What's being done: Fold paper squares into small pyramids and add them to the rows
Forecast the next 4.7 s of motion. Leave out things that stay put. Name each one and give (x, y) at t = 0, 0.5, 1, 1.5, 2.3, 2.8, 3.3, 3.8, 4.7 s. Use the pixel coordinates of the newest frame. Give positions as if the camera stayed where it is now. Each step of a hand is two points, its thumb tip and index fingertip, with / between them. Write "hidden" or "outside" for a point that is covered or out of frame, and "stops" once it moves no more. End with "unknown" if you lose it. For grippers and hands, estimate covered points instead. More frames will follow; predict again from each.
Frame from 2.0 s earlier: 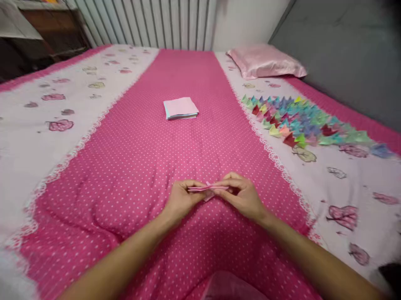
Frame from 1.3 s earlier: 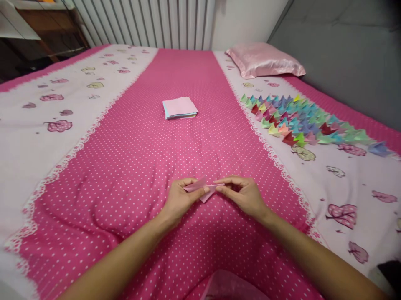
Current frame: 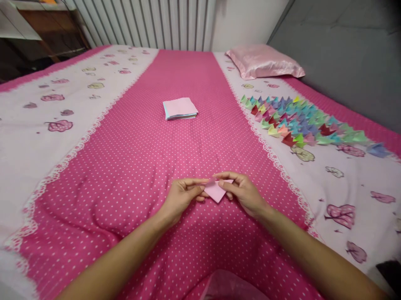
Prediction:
folded pink origami paper: (216, 190) (216, 193) (222, 188) (221, 188) (217, 187) (209, 182) (210, 186) (211, 188) (216, 181)
left hand: (208, 187)/(212, 181) (209, 191)/(212, 189) (214, 192)/(209, 184) (209, 190)/(214, 185) (216, 195)/(216, 193) (205, 183)/(204, 183) (202, 182)/(204, 183) (205, 185)/(207, 184) (216, 189)/(200, 170)
right hand: (218, 184)/(213, 178) (220, 185)/(213, 186) (213, 191)/(220, 186) (214, 192)/(220, 184) (215, 189)/(221, 185) (222, 185)/(217, 179) (218, 191)/(214, 183) (218, 192)/(213, 179) (218, 181)/(215, 173)

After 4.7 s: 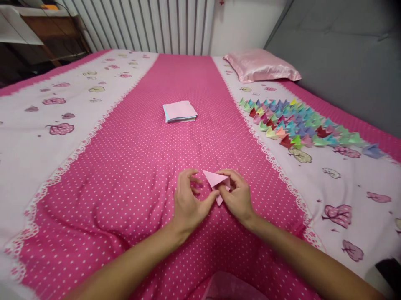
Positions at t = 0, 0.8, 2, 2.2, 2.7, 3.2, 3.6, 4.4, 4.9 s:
folded pink origami paper: (216, 182) (212, 181) (207, 186) (207, 186) (211, 187) (211, 181) stops
left hand: (216, 190)/(200, 172) (205, 185)/(210, 183) (206, 217)/(213, 192) (205, 218)/(212, 193) (209, 190)/(208, 189) (205, 185)/(209, 182) (207, 180)/(205, 183) (203, 177)/(204, 179) (206, 180)/(207, 178)
right hand: (218, 182)/(215, 175) (216, 184)/(210, 170) (208, 213)/(206, 179) (209, 211)/(205, 179) (213, 196)/(205, 177) (216, 187)/(211, 179) (217, 181)/(215, 182) (217, 178)/(212, 177) (213, 180)/(210, 177)

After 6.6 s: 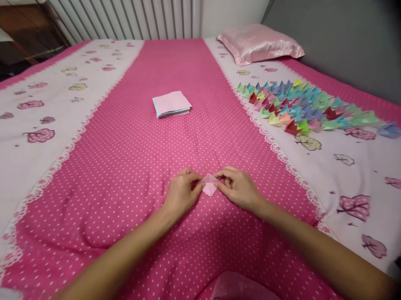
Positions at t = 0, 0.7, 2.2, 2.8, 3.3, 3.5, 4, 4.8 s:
folded pink origami paper: (209, 184) (209, 190) (212, 190) (212, 185) (210, 183) (212, 188) (214, 189) (218, 188)
left hand: (202, 183)/(204, 183) (200, 191)/(206, 189) (215, 191)/(216, 191) (207, 182)/(207, 185) (209, 185)/(212, 187) (208, 185)/(212, 190) (210, 187)/(211, 194) (216, 188)/(215, 184)
right hand: (216, 182)/(213, 181) (219, 190)/(212, 188) (215, 190)/(215, 191) (217, 184)/(216, 185) (216, 189)/(214, 184) (216, 190)/(213, 186) (215, 193)/(212, 185) (217, 188)/(210, 178)

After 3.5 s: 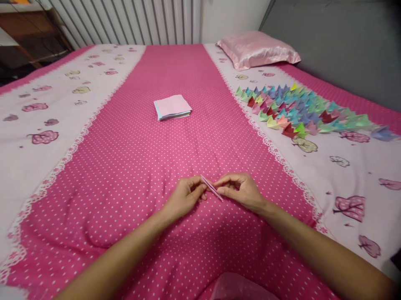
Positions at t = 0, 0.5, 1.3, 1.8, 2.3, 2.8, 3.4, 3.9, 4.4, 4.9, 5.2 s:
left hand: (208, 186)/(212, 191) (210, 188)/(210, 195) (216, 189)/(215, 184) (221, 194)/(224, 189) (222, 196)/(220, 188) (223, 195)/(220, 204) (222, 190)/(218, 199) (211, 186)/(211, 198) (213, 186)/(212, 183) (211, 188)/(213, 189) (209, 190)/(213, 190)
right hand: (216, 191)/(213, 186) (215, 193)/(211, 186) (216, 188)/(209, 179) (217, 189)/(208, 186) (214, 190)/(207, 185) (213, 191)/(212, 191) (214, 191)/(210, 186) (214, 186)/(212, 185) (214, 189)/(215, 183) (215, 193)/(215, 191) (215, 195)/(217, 195)

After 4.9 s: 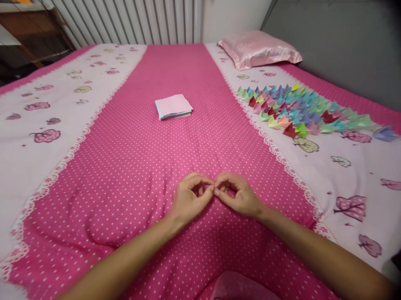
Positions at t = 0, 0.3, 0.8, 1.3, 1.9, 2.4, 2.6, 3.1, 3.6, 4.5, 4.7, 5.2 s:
left hand: (212, 187)/(214, 188) (210, 189)/(214, 189) (211, 190)/(213, 191) (204, 186)/(206, 186) (206, 182)/(208, 182) (206, 190)/(210, 185) (209, 192)/(212, 183) (211, 191)/(215, 185) (210, 189)/(215, 187) (214, 190)/(218, 188) (212, 186)/(215, 187) (209, 183)/(212, 184)
right hand: (216, 192)/(216, 190) (216, 194)/(218, 194) (218, 194)/(217, 193) (218, 195)/(221, 195) (219, 193)/(222, 194) (222, 192)/(222, 194) (220, 194)/(217, 195) (220, 195)/(213, 192) (222, 195)/(221, 192) (218, 194)/(218, 192) (219, 189)/(219, 189) (217, 182)/(214, 183)

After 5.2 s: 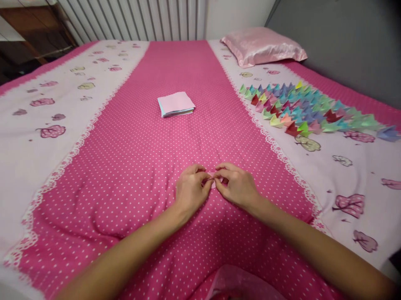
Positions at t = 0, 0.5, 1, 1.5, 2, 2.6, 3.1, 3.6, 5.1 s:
left hand: (211, 179)/(213, 180) (207, 179)/(206, 180) (208, 179)/(209, 181) (207, 179)/(204, 182) (208, 178)/(206, 181) (205, 178)/(204, 182) (204, 178)/(206, 184) (205, 178)/(205, 183) (184, 157)/(182, 151)
right hand: (218, 178)/(215, 179) (217, 179)/(215, 180) (216, 179)/(210, 177) (212, 179)/(208, 178) (211, 179)/(209, 178) (216, 179)/(215, 180) (216, 177)/(210, 179) (215, 178)/(212, 180) (225, 183)/(217, 173)

